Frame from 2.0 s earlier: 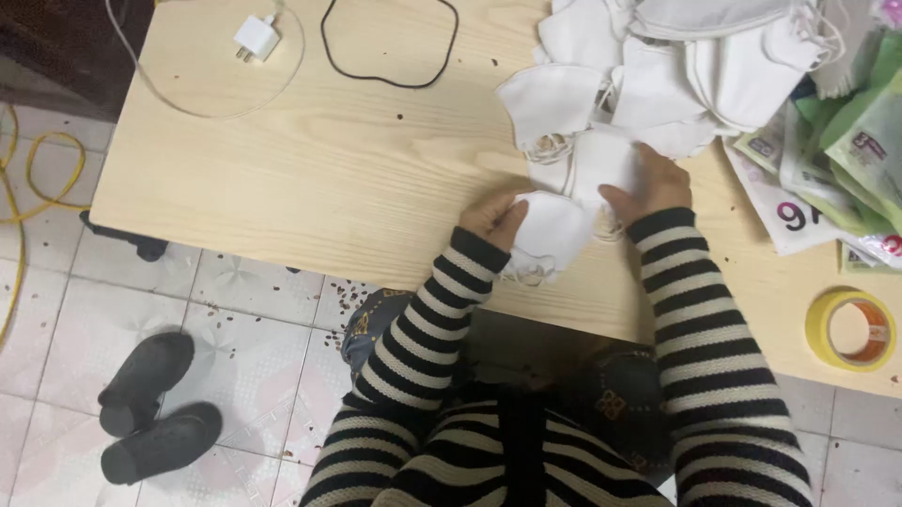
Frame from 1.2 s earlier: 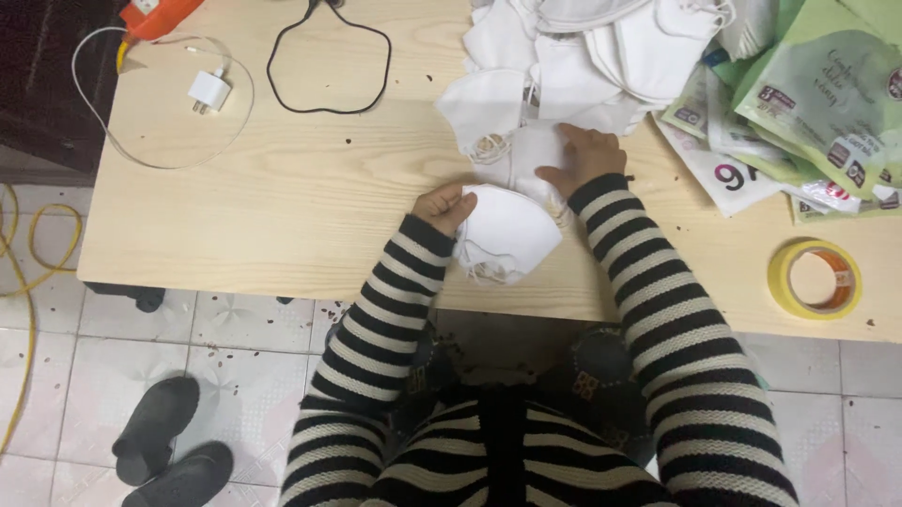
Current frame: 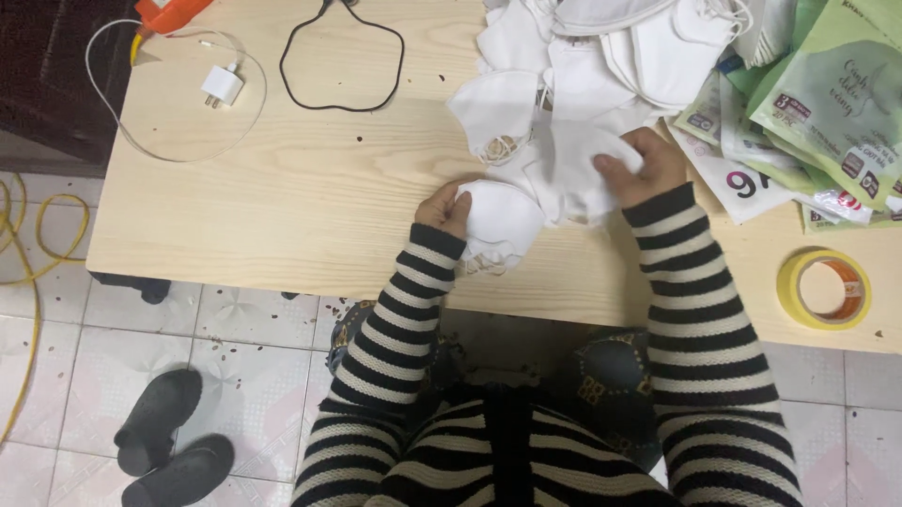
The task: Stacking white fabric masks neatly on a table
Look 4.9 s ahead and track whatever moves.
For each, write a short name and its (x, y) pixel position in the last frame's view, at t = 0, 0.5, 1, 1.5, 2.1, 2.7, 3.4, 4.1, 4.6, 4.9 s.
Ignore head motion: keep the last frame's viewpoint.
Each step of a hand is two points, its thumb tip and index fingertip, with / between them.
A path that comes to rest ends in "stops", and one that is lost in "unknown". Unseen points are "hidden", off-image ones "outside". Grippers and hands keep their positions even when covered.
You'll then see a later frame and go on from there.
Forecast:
stack of white masks: (499, 221) (511, 222) (512, 233) (509, 232) (501, 230) (503, 233) (436, 177) (473, 207) (500, 218) (500, 220)
white fabric mask: (586, 169) (516, 211) (515, 229) (512, 230) hidden hidden hidden hidden hidden hidden
white fabric mask: hidden (577, 168) (563, 180) (553, 182) (529, 213) (500, 225) (438, 171) (474, 202) hidden hidden
white fabric mask: hidden hidden hidden hidden hidden hidden (541, 248) (564, 236) (505, 212) (501, 215)
left hand: (466, 187)/(475, 177) (476, 192)/(481, 182) (483, 204)/(486, 196) (481, 199)/(485, 190) (467, 200)/(472, 194) (484, 201)/(488, 199) (391, 168)/(388, 157) (443, 181)/(445, 170) (469, 189)/(473, 178) (465, 185)/(476, 180)
right hand: (595, 155)/(611, 148) (525, 196)/(539, 193) (575, 184)/(598, 154) (570, 197)/(576, 155) (550, 218)/(534, 165) (513, 232)/(510, 182) (535, 238)/(516, 192) (559, 210)/(547, 195) (525, 199)/(532, 173) (524, 194)/(536, 196)

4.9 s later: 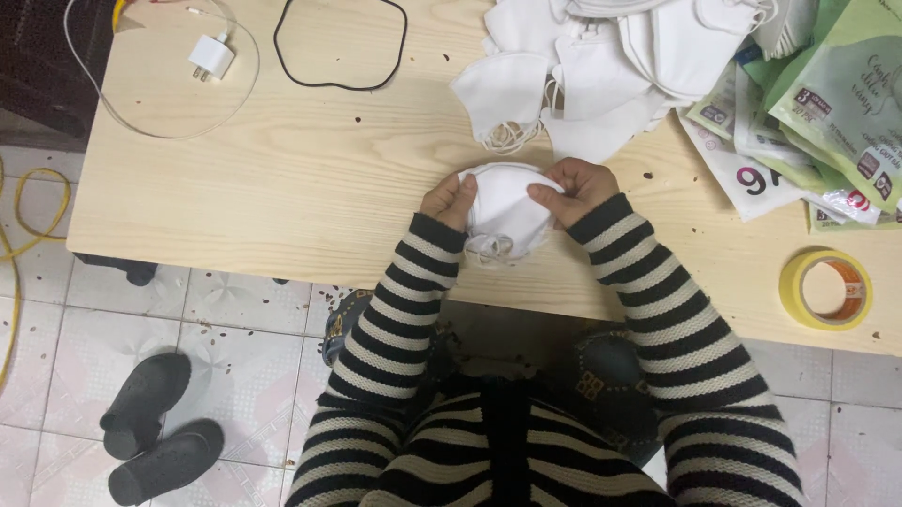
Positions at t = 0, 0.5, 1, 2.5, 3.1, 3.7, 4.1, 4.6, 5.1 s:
stack of white masks: (505, 211) (512, 222) (510, 232) (508, 220) (507, 233) (521, 235) (519, 231) (523, 227) (528, 235)
white fabric mask: (506, 206) (515, 217) (513, 226) (511, 217) hidden hidden hidden hidden hidden
white fabric mask: hidden hidden hidden (590, 179) (553, 227) (527, 233) (522, 229) (526, 224) hidden
white fabric mask: hidden hidden hidden hidden (610, 168) (610, 168) (599, 176) (626, 179) (554, 236)
white fabric mask: (500, 90) (500, 90) (480, 101) (504, 132) stops
left hand: (469, 174)/(480, 168) (486, 186)/(485, 179) (485, 200)/(501, 183) (481, 190)/(483, 167) (498, 191)/(503, 184) (497, 198)/(500, 197) (486, 194)/(492, 190) (493, 184)/(500, 181) (507, 194)/(515, 190)
right hand: (530, 185)/(542, 187) (539, 153)/(553, 139) (484, 126)/(494, 57) (630, 156)/(627, 163) (565, 196)/(565, 191) (599, 163)/(602, 156) (592, 181)/(615, 154) (612, 161)/(621, 158) (541, 207)/(547, 209)

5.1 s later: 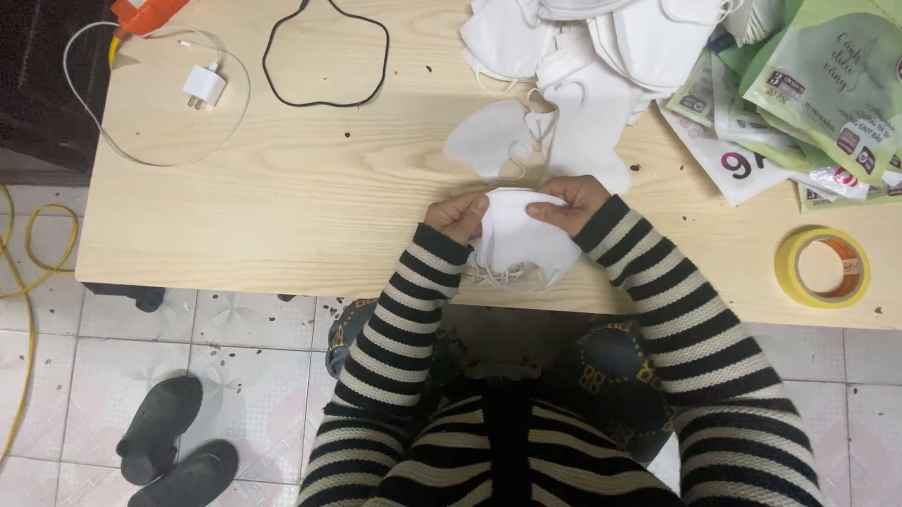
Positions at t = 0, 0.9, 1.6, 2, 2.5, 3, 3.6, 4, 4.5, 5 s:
white fabric mask: (588, 155) (571, 172) (524, 229) (527, 232) (526, 234) (516, 234) hidden hidden hidden hidden
white fabric mask: (589, 110) (589, 110) (589, 110) (581, 132) (586, 152) (575, 171) (550, 207) (529, 244) stops
left hand: (491, 196)/(500, 192) (478, 207)/(486, 204) (489, 208)/(497, 207) (481, 210)/(487, 207) (484, 208)/(490, 204) (481, 208)/(488, 205) (484, 202)/(493, 196) (498, 212)/(507, 202) (498, 216)/(504, 205) (503, 208)/(509, 199)
right hand: (527, 207)/(534, 209) (595, 156)/(604, 149) (535, 202)/(539, 195) (588, 151)/(612, 128) (601, 166)/(604, 147) (610, 172)/(605, 136) (590, 171)/(592, 164) (523, 224)/(531, 212) (537, 176)/(536, 171) (583, 171)/(582, 157)

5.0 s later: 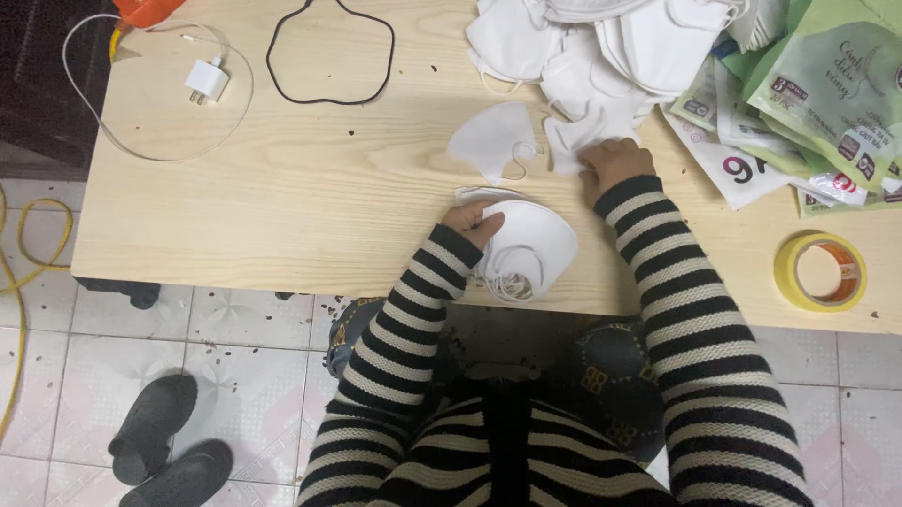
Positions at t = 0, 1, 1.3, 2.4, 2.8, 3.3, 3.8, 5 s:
white fabric mask: (584, 135) (525, 235) (528, 241) (526, 238) hidden hidden hidden hidden
white fabric mask: (492, 138) (492, 138) (490, 137) (562, 151) (531, 218) (529, 230) stops
small bunch of white masks: (665, 44) (665, 44) (665, 44) (665, 44) (665, 44) (665, 44) (695, 21) (610, 176)
left hand: (505, 208)/(511, 199) (501, 211)/(507, 205) (502, 211)/(508, 203) (498, 208)/(500, 194) (481, 199)/(484, 190) (494, 205)/(495, 195) (498, 208)/(500, 195) (495, 214)/(506, 196)
right hand: (584, 173)/(583, 159) (513, 218)/(529, 221) (516, 160)/(503, 149) (585, 147)/(594, 138) (550, 206)/(565, 214) (603, 154)/(610, 140) (710, 54)/(721, 28) (601, 184)/(629, 148)

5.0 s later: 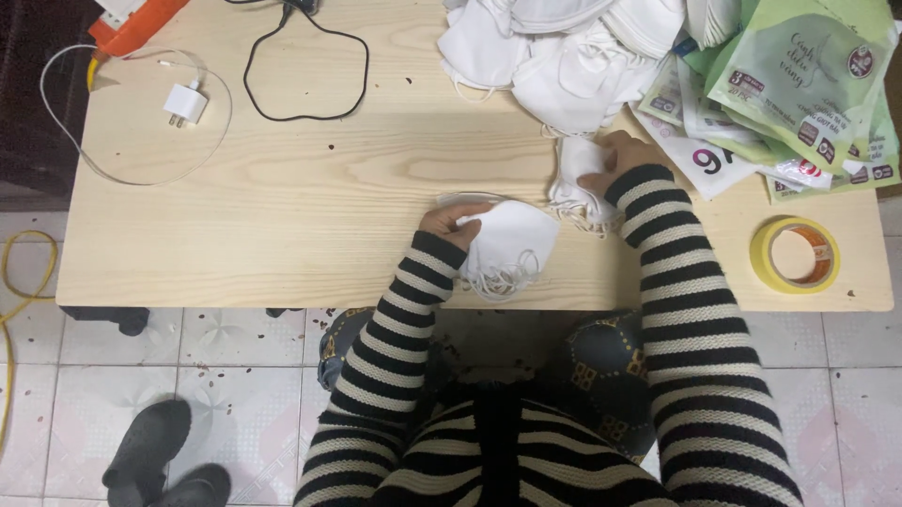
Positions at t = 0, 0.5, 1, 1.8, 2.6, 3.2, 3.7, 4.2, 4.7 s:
small bunch of white masks: (581, 175) (550, 175) stops
white fabric mask: hidden (575, 173) (510, 239) (510, 234) (513, 236) hidden hidden hidden hidden
white fabric mask: hidden hidden hidden (578, 168) (582, 164) (514, 228) (516, 228) (516, 228) hidden
white fabric mask: hidden hidden hidden hidden hidden (590, 165) (574, 168) (571, 171) (545, 211)
right hand: (579, 183)/(603, 147) (578, 174)/(592, 142) (499, 236)/(499, 197) (582, 185)/(606, 155) (573, 175)/(599, 154) (510, 221)/(526, 218) (579, 179)/(603, 141) (600, 150)/(601, 147) (555, 181)/(555, 168)

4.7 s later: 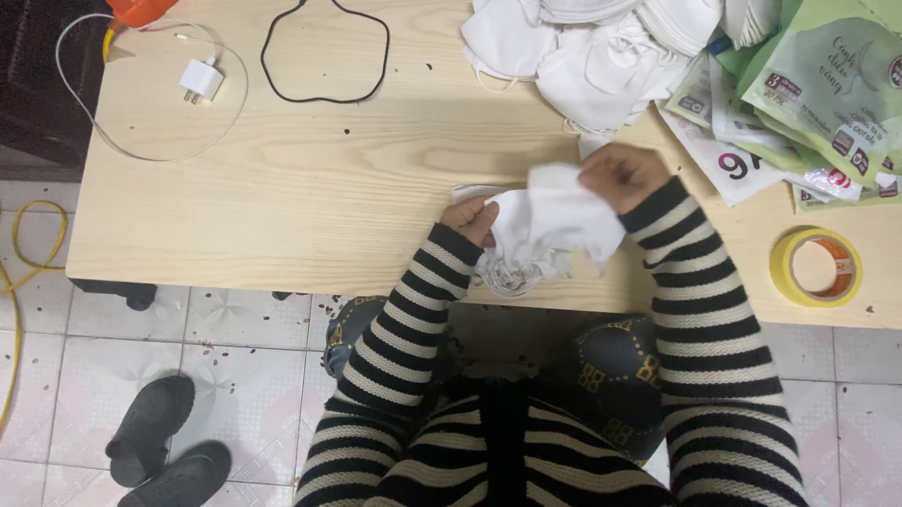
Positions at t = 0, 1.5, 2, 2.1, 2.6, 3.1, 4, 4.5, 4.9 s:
white fabric mask: (572, 211) (538, 230) hidden hidden hidden hidden hidden hidden hidden
white fabric mask: hidden (604, 149) (542, 228) (538, 231) (539, 233) (539, 233) (539, 234) hidden hidden
white fabric mask: hidden hidden (620, 161) (620, 161) (597, 167) (597, 168) (597, 184) (580, 223) (538, 237)
right hand: (581, 180)/(583, 166) (634, 126)/(644, 125) (550, 197)/(551, 189) (545, 203)/(546, 193) (597, 177)/(616, 140) (594, 177)/(617, 154) (604, 178)/(621, 155) (570, 199)/(574, 186) (532, 210)/(536, 201)

